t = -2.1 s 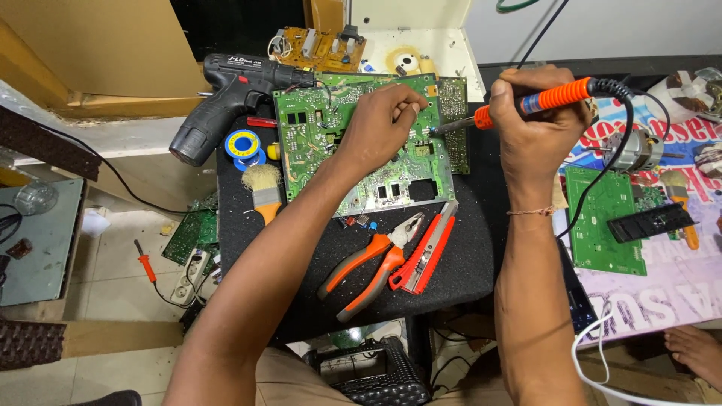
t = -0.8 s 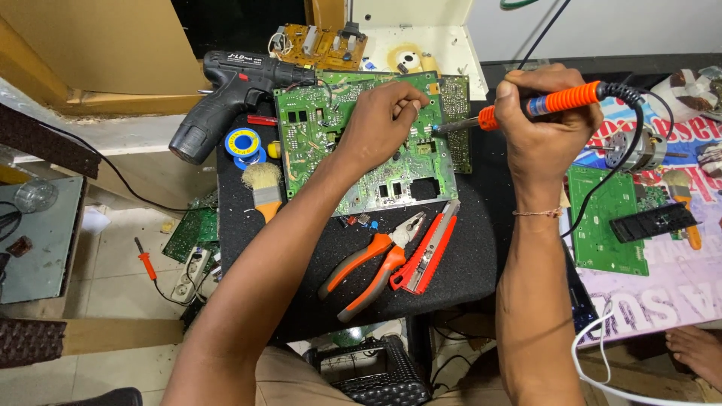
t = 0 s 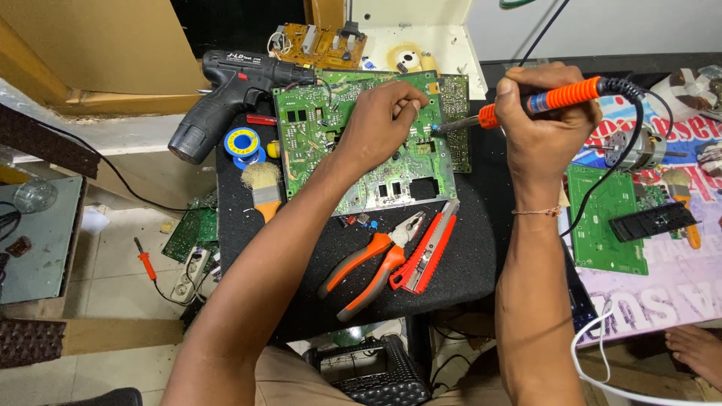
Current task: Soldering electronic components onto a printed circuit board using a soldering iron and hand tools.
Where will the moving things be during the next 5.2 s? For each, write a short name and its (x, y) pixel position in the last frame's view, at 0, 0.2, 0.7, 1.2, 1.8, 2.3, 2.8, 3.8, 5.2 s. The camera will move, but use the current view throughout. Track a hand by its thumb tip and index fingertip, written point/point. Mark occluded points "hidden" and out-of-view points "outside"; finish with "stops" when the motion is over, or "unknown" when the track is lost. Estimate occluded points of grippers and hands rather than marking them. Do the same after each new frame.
orange-handled soldering iron: (537, 101) (538, 99) (538, 91) (540, 85) (539, 86) (538, 87) (539, 88) (546, 89) (540, 92)
right hand: (501, 83)/(515, 79) (501, 78)/(516, 84) (518, 65)/(529, 71) (526, 68)/(532, 70) (526, 67)/(534, 80) (525, 69)/(532, 83) (530, 71)/(536, 81) (537, 66)/(539, 81) (529, 67)/(531, 84)

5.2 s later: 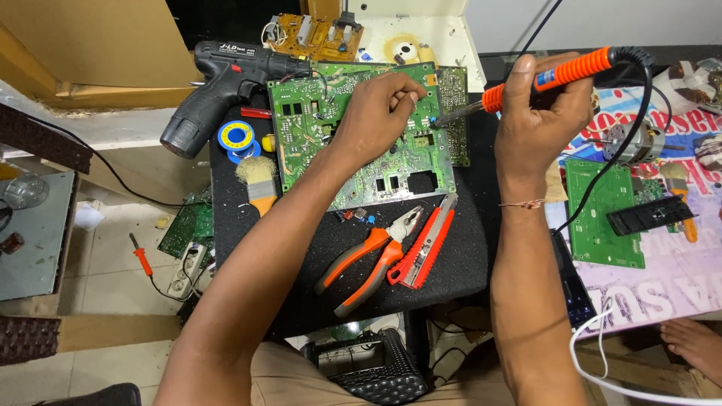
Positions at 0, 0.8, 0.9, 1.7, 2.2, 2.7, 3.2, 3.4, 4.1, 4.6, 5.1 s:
orange-handled soldering iron: (537, 82) (532, 83) (533, 83) (524, 86) stops
right hand: (526, 56)/(529, 74) (522, 60)/(526, 72) (523, 60)/(527, 73) (513, 64)/(517, 77) stops

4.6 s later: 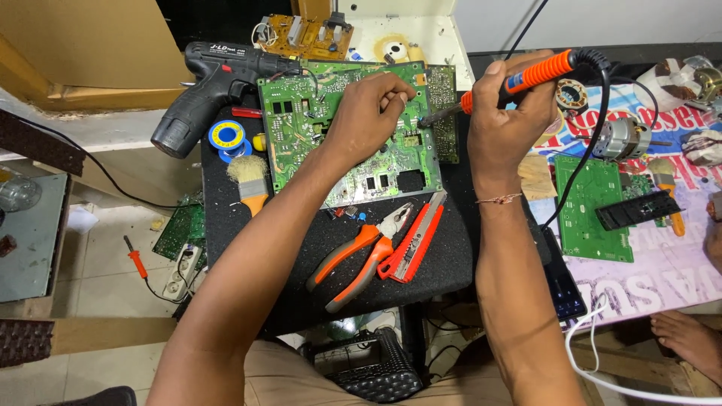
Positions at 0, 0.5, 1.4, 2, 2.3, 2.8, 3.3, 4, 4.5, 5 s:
orange-handled soldering iron: (509, 85) (509, 84) (511, 83) (516, 83) (515, 82) (529, 81) stops
right hand: (498, 65)/(500, 76) (499, 64)/(501, 73) (500, 64)/(505, 68) (508, 64)/(516, 66) (508, 63)/(517, 65) (523, 62)/(524, 71) (533, 65)/(531, 73) (526, 63)/(524, 72) stops

